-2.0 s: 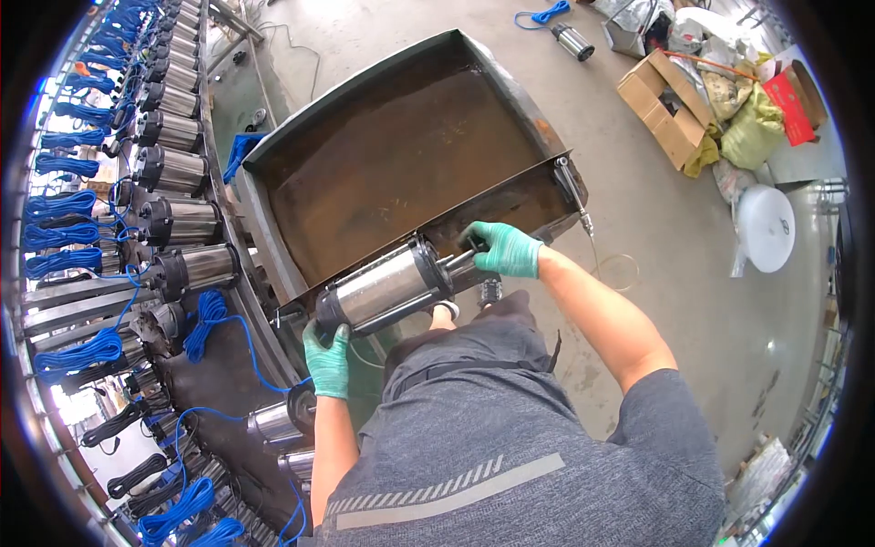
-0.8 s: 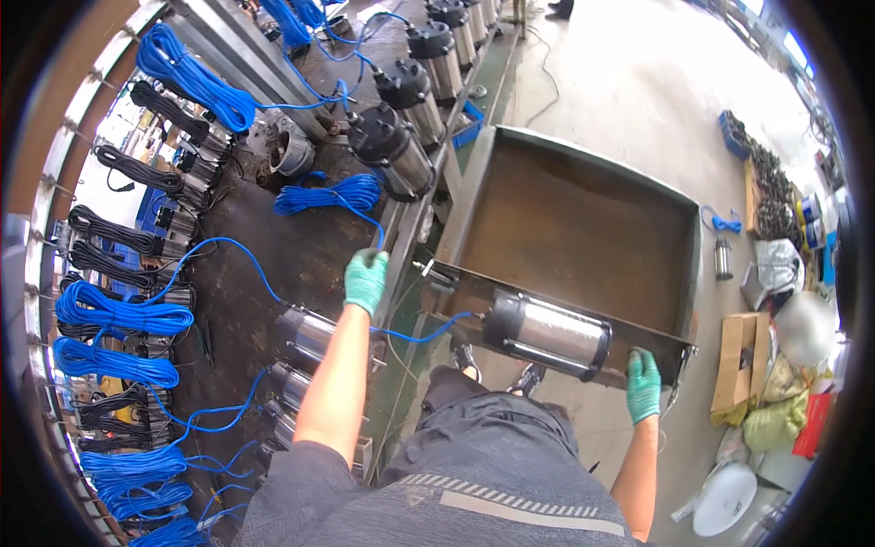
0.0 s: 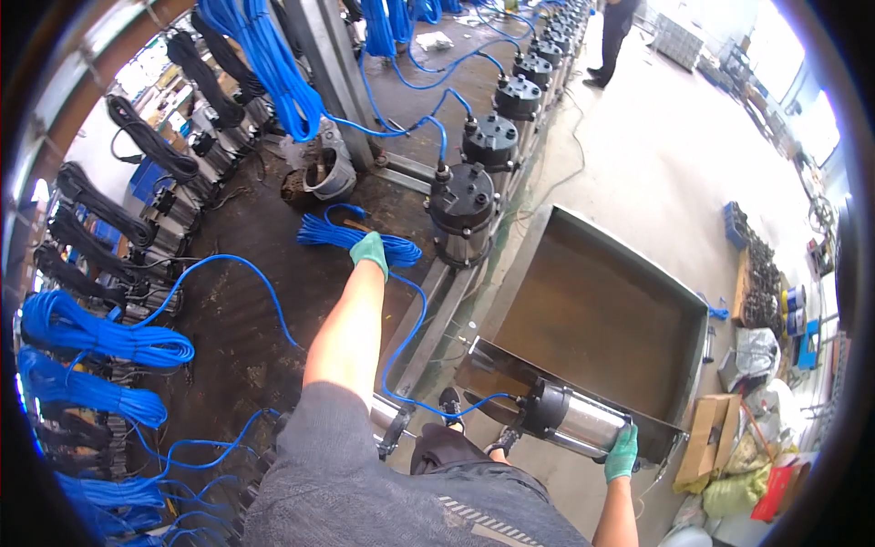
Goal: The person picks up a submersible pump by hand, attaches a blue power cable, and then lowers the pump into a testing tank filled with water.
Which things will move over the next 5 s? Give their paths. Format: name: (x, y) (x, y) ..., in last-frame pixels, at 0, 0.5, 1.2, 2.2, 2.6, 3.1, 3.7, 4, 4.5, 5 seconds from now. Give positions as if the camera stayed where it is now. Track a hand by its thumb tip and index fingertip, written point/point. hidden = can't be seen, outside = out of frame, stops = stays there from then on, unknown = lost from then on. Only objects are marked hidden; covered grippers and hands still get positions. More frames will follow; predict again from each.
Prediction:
steel submersible pump with black cap: (574, 418) (569, 404) (571, 405) (570, 415) (577, 432) (392, 372) (369, 356) stops
coiled blue power cable: (360, 241) (187, 270) (129, 233) (125, 250) (125, 250) (125, 250) (125, 250) (115, 230) (128, 232) (128, 232)
left hand: (374, 235)/(374, 237) (269, 295)/(228, 266) (194, 246)/(148, 229) (485, 406)/(489, 401) (473, 379)/(478, 402) (246, 293)/(274, 311) (238, 333)/(241, 325) (80, 176)/(62, 180) (192, 294)/(167, 276) (521, 319)/(507, 318)
right hand: (626, 424)/(621, 420) (622, 412)/(621, 407) (619, 408)/(620, 402) (608, 423)/(607, 414) (617, 421)/(612, 414) (468, 359)/(464, 367) (428, 352)/(443, 353) (475, 350)/(472, 346) (601, 422)/(597, 419) (645, 387)/(645, 389)

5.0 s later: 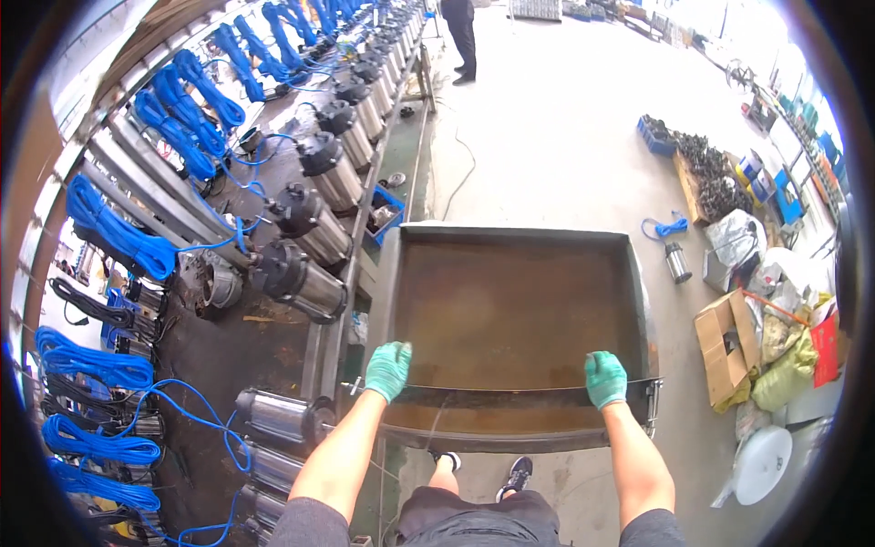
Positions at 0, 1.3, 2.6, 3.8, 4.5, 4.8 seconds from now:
coiled blue power cable: (120, 230) (120, 230) (120, 230) (120, 230) (105, 245) (119, 245)
metal water testing tank: (513, 328) (511, 253) (499, 190) (508, 198) (498, 193) (498, 193)
left hand: (410, 346)/(403, 349) (422, 243)/(409, 260) (434, 188)/(424, 206) (423, 166)/(424, 167) (140, 255)/(112, 283) (160, 248)/(135, 262)
right hand: (589, 356)/(593, 358) (582, 248)/(588, 262) (575, 191)/(581, 203) (578, 198)/(584, 208) (571, 215)/(573, 220) (573, 211)/(571, 218)

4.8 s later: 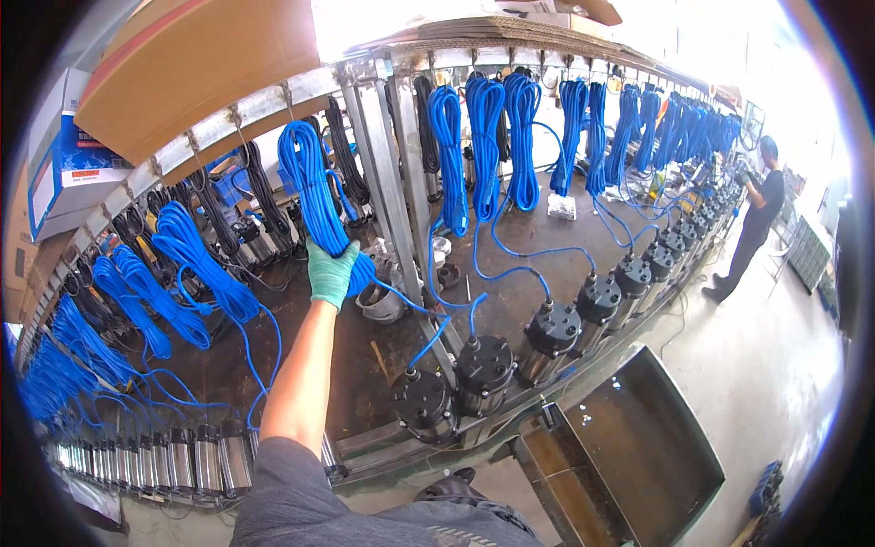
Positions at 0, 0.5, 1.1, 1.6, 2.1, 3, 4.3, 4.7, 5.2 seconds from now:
steel submersible pump with black cap: (425, 403) (425, 403) (425, 403) (426, 406) (441, 437) (568, 504) (568, 511) stops
steel submersible pump with black cap: (484, 373) (484, 373) (484, 373) (484, 373) (484, 373) (484, 373) (486, 371) (496, 370) (516, 353)
coiled blue power cable: (319, 202) (270, 195) (416, 343) (442, 350) stops
left hand: (355, 243)/(323, 227) (313, 270)/(271, 242) (387, 377)/(378, 353) (419, 363)/(425, 381) (441, 413)/(431, 434) (551, 436)/(550, 453) (481, 406)/(468, 385) (492, 404)/(472, 379) (513, 394)/(482, 360)
right hand: (629, 544)/(625, 542) (613, 542)/(602, 543) (612, 545)/(598, 546) (585, 539)/(572, 541) (536, 499)/(528, 503) (613, 532)/(609, 539) stops

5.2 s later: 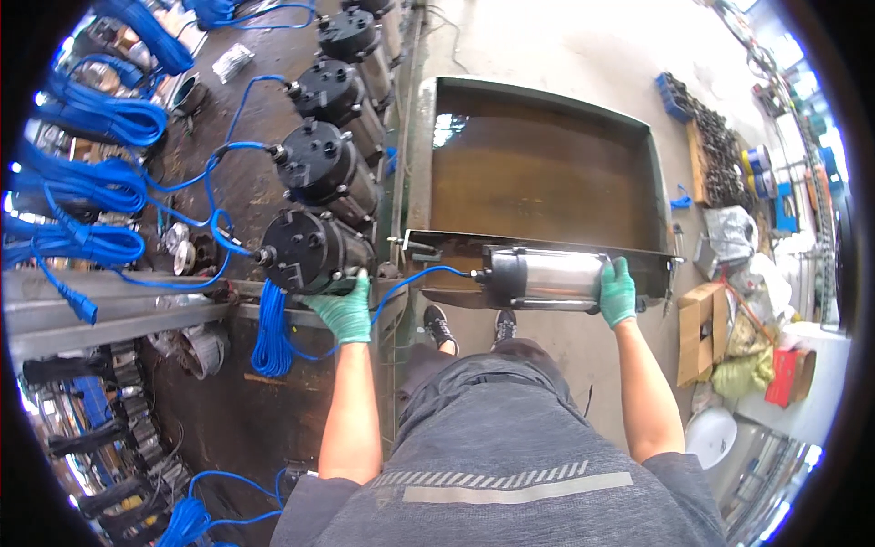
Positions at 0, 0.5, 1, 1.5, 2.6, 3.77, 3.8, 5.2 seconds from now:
steel submersible pump with black cap: (544, 279) (535, 277) (512, 272) (492, 269) (492, 267) (503, 270) stops
left hand: (367, 269)/(309, 275) (453, 293)/(446, 280) (475, 282)/(446, 265) (467, 287)/(431, 262) (465, 285)/(432, 260) (479, 289)/(440, 261) stops
right hand: (607, 263)/(608, 268) (595, 261)/(598, 265) (656, 301)/(662, 304) (665, 288)/(663, 286) (599, 280)/(598, 274) (594, 268)/(584, 281) (593, 267)/(586, 278) (596, 268)/(588, 268)

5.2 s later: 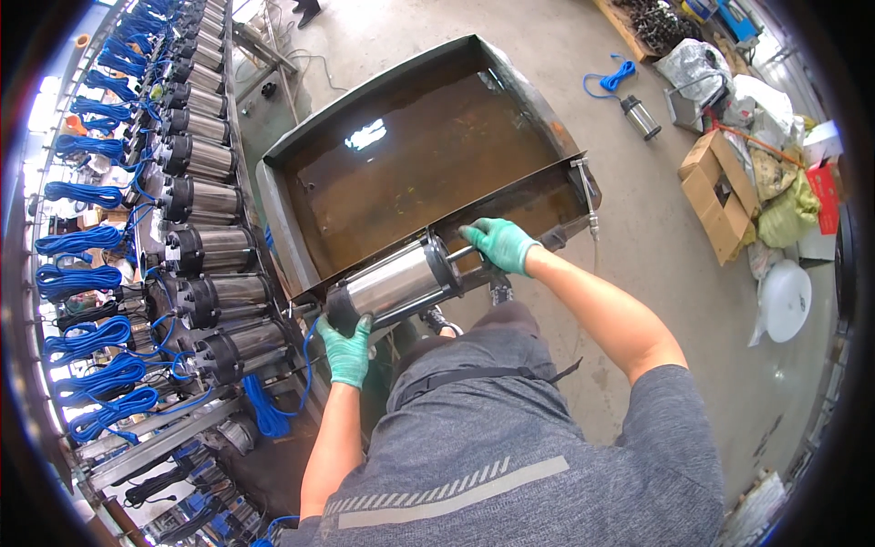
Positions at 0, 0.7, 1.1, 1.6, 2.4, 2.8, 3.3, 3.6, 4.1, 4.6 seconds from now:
metal air gun with hose: (587, 191) (587, 191) (587, 191) (587, 191) (586, 191) (541, 252) (517, 262) (517, 260) (517, 257) (591, 191)
right hand: (463, 237)/(469, 236) (481, 259)/(466, 221) (466, 246)/(474, 240) (459, 234)/(481, 255) (569, 158)/(580, 157) (509, 212)/(508, 215) (500, 224)/(495, 233) (499, 223)/(493, 233) (501, 227)/(497, 229) (587, 168)/(589, 159)

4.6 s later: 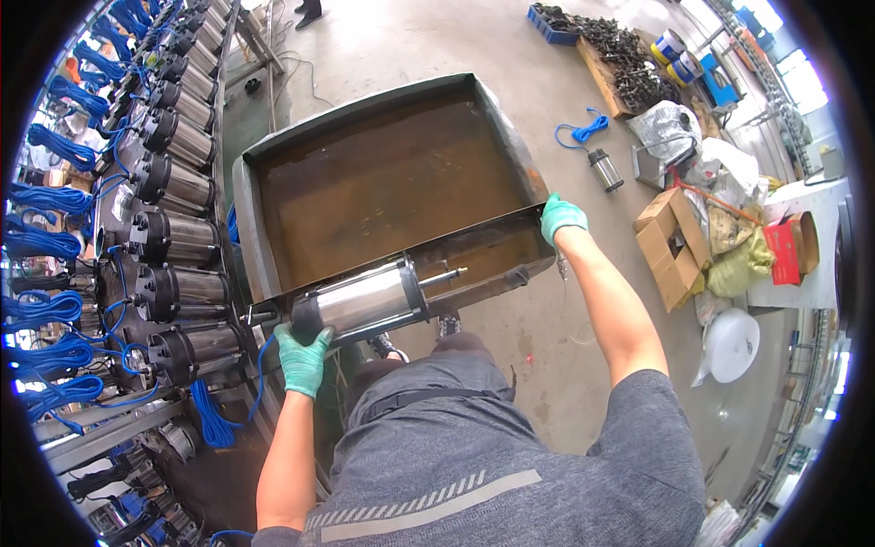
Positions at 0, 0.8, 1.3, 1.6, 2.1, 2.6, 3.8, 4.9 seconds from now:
steel submersible pump with black cap: (358, 304) (374, 300) stops
metal socket wrench: hidden (275, 314) (271, 319) (299, 326) (299, 326) (305, 326) stops
left hand: (330, 331)/(298, 323) (264, 326)/(256, 301) (267, 324)/(265, 317) (285, 327)/(293, 323) (281, 325)/(296, 315) (306, 335)/(305, 324) (308, 339)/(307, 318) (301, 336)/(300, 319)
right hand: (554, 214)/(556, 205) (398, 267)/(401, 255) (407, 260)/(408, 253) stops

